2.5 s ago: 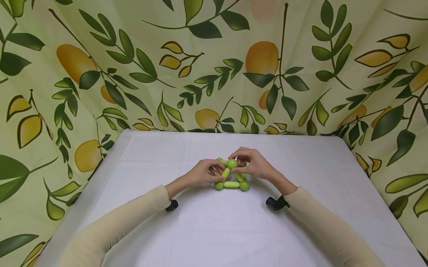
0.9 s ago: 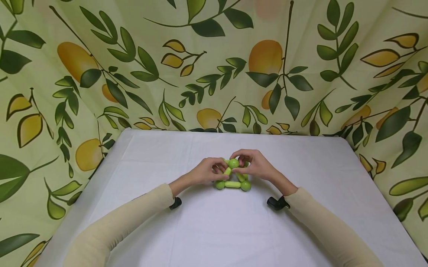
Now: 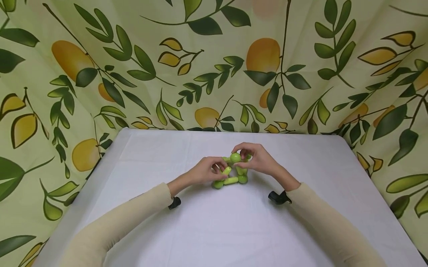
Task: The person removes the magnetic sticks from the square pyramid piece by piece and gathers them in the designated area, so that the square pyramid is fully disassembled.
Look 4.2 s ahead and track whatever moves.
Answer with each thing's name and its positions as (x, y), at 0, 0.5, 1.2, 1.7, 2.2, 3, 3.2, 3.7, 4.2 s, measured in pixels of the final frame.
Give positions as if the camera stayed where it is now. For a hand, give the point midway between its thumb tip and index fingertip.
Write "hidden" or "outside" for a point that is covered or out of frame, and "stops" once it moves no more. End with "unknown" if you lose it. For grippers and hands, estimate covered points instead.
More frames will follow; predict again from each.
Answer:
left hand: (229, 176) (228, 175) (228, 174) (228, 175) (228, 167) stops

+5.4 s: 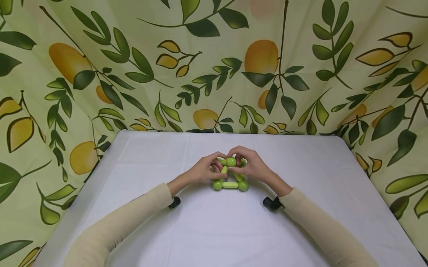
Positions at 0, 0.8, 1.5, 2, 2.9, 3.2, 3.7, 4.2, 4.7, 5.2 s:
green magnetic ball: (231, 162) (236, 155) (242, 153) (275, 152) (265, 149) stops
left hand: (229, 169) (228, 170) (228, 170) (228, 170) (228, 170) (228, 170) (226, 166) (221, 163) stops
right hand: (231, 165) (235, 158) (244, 155) (277, 154) (269, 149) (269, 148) (271, 143) (249, 155) (240, 164) (238, 163)

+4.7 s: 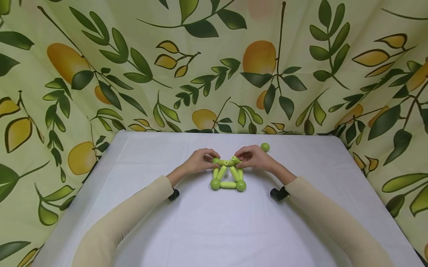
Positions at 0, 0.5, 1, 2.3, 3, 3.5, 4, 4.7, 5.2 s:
lime green magnetic stick: (235, 159) (236, 158) (239, 155) (265, 149) (287, 148) (292, 150) (289, 149) stops
right hand: (238, 163) (237, 163) (240, 162) (268, 152) (293, 151) (298, 151) (295, 149) (298, 148) (289, 148)

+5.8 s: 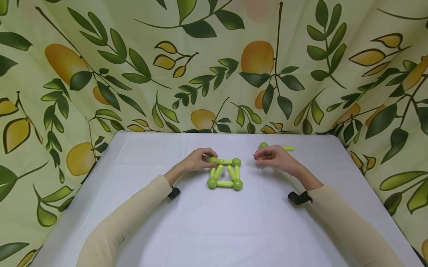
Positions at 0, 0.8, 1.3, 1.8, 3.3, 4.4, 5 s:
lime green magnetic stick: (231, 173) (231, 173) (231, 173) (232, 175) (240, 166) (295, 156) (299, 153)
right hand: (259, 161) (236, 176) (234, 176) (234, 179) (244, 170) (301, 159) (305, 154)

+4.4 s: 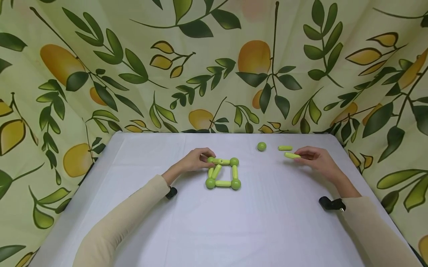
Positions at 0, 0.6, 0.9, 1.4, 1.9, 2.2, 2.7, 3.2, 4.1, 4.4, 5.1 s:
lime green magnetic stick: (292, 156) (297, 152) (305, 151) stops
right hand: (299, 159) (303, 153) (313, 152) (315, 149) (314, 149) (316, 146) (296, 151) (275, 158) (240, 161) (233, 160) (226, 161)

